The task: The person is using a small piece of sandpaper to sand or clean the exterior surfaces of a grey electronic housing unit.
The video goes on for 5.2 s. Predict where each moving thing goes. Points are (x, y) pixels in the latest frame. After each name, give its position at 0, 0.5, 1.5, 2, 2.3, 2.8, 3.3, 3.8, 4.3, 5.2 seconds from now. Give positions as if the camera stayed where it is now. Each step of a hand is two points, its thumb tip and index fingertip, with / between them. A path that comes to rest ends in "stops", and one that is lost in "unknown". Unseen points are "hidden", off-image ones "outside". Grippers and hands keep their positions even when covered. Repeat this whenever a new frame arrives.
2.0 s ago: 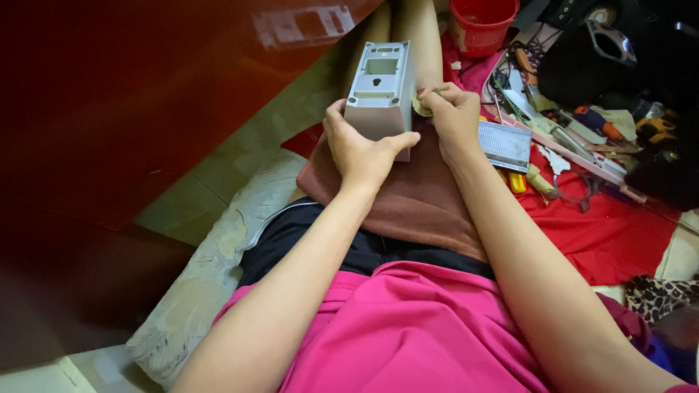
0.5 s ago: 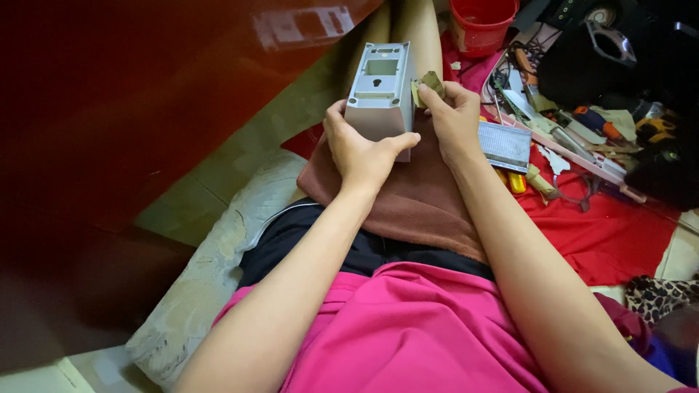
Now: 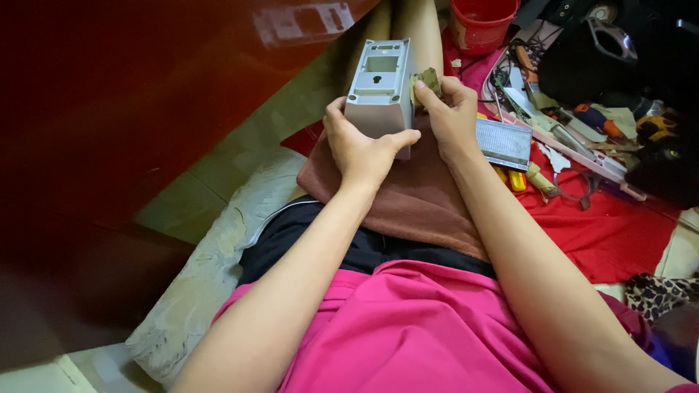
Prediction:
small sandpaper piece: (426, 83) (426, 86) (426, 93) (424, 106) (424, 108) (427, 95) (427, 93) (428, 115) stops
right hand: (413, 85)/(419, 94) (414, 85)/(417, 91) (425, 92)/(422, 98) (423, 102)/(417, 96) (423, 101)/(417, 95) (417, 97)/(415, 103) (407, 89)/(412, 106) (413, 113)/(418, 125) (413, 112)/(417, 121) (418, 114)/(425, 129)

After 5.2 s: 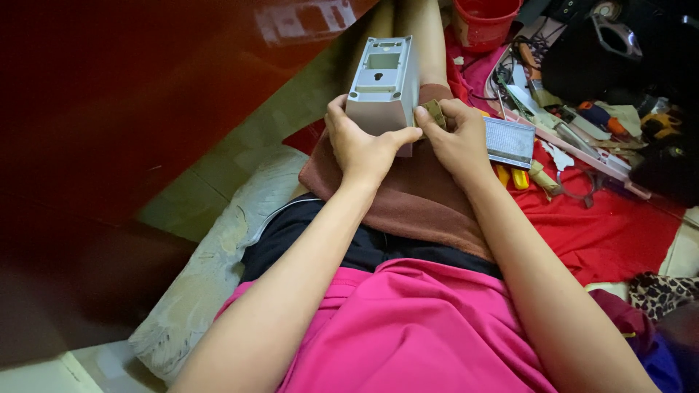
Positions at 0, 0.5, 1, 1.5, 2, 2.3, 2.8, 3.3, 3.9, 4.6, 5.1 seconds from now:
right hand: (421, 112)/(428, 127) (424, 105)/(427, 119) (422, 107)/(427, 121) (417, 110)/(424, 123) (421, 110)/(428, 124) (418, 108)/(424, 121) (419, 109)/(426, 123) (421, 107)/(425, 122) (436, 95)/(434, 110) (418, 108)/(426, 125) (415, 108)/(422, 123)

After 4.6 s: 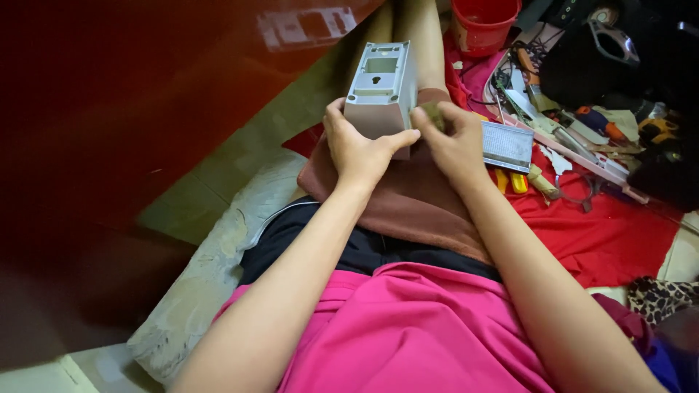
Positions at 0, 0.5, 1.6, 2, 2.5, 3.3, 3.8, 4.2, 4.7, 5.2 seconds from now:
right hand: (415, 113)/(423, 129) (412, 112)/(420, 127) (427, 106)/(431, 127) (418, 113)/(424, 129) (419, 108)/(424, 125) (426, 104)/(428, 122) (420, 105)/(420, 123) (411, 113)/(419, 138) stops

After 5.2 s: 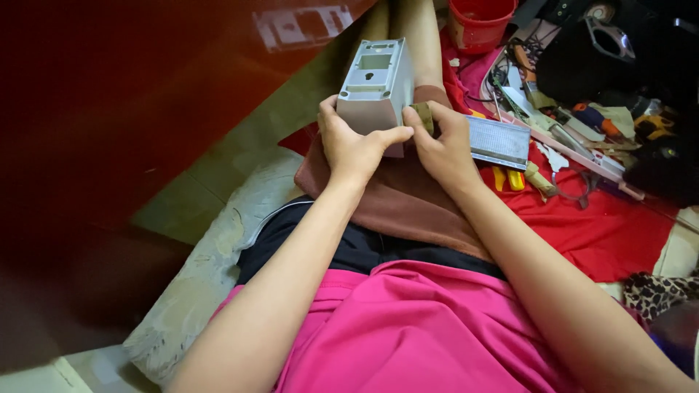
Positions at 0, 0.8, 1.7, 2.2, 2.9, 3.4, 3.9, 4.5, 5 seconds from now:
grey plastic housing: (376, 88) (382, 98) stops
small sandpaper piece: (421, 117) (425, 112) (436, 105) (434, 106) (429, 109) stops
left hand: (412, 129)/(345, 97) (381, 98)/(352, 105) stops
right hand: (409, 108)/(411, 129) (412, 109)/(415, 127) (430, 96)/(425, 127) (424, 99)/(421, 120) (417, 104)/(420, 129) stops

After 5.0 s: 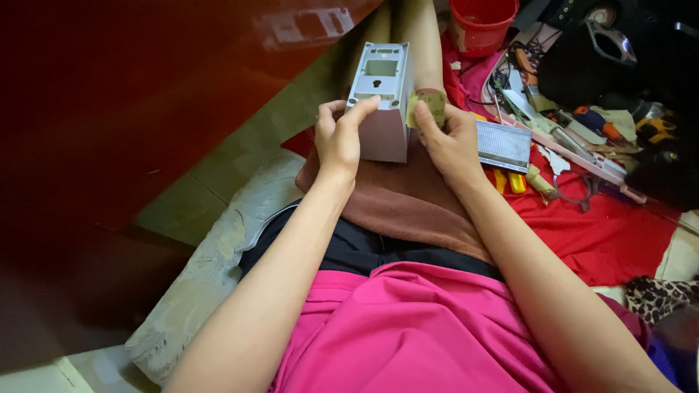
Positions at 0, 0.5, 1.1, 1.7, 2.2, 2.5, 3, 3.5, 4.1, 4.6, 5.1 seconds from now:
grey plastic housing: (381, 99) (384, 98) (381, 98) (417, 99) (401, 104) (395, 119) (385, 107) (389, 106) (380, 98) (383, 99) (380, 94)
small sandpaper piece: (427, 109) (432, 102) (420, 118) (460, 88) (406, 75) (358, 96) (402, 80) (418, 89) (394, 62) (409, 97) (410, 96)
left hand: (382, 99)/(354, 106) (386, 97)/(358, 103) (382, 97)/(354, 103) (402, 100)/(364, 96) (382, 104)/(388, 107) (377, 122)/(399, 126) (398, 120)/(412, 131) (392, 119)/(414, 123) (405, 112)/(415, 125) (401, 119)/(406, 132) (417, 101)/(408, 120)
right hand: (416, 101)/(419, 133) (424, 94)/(426, 121) (415, 110)/(415, 143) (444, 83)/(465, 91) (397, 78)/(424, 66) (356, 96)/(372, 93) (403, 72)/(393, 71) (412, 85)/(416, 57) (406, 39)/(411, 75) (419, 96)/(427, 115) (420, 95)/(429, 115)

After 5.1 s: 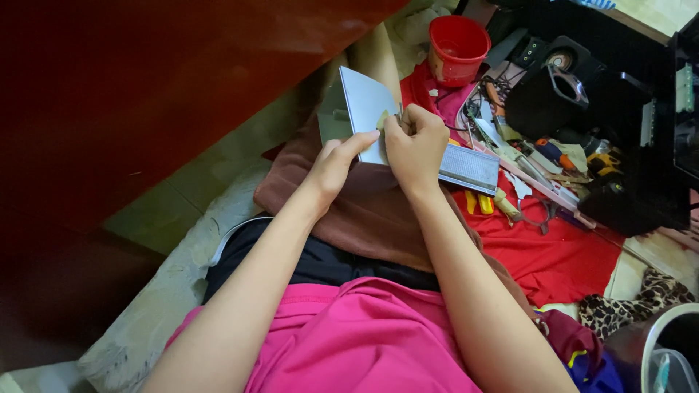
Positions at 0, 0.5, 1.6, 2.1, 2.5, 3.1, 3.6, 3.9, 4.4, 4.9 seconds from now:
small sandpaper piece: (386, 120) (387, 121) (384, 121) (385, 123) (385, 124) (369, 88) (358, 101) (362, 107) (375, 102) (373, 98)
left hand: (393, 127)/(383, 143) (390, 130)/(382, 146) (390, 130)/(382, 146) (388, 132)/(382, 147) (389, 129)/(384, 146) (362, 130)/(382, 147) (358, 127)/(378, 130) (356, 118)/(373, 129) (359, 113)/(363, 139) (350, 117)/(360, 128)
right hand: (395, 121)/(403, 139) (395, 122)/(401, 139) (396, 123)/(399, 139) (396, 123)/(400, 141) (394, 124)/(402, 142) (384, 79)/(399, 105) (375, 93)/(377, 115) (382, 102)/(382, 119) (374, 108)/(373, 122) (370, 111)/(366, 123)

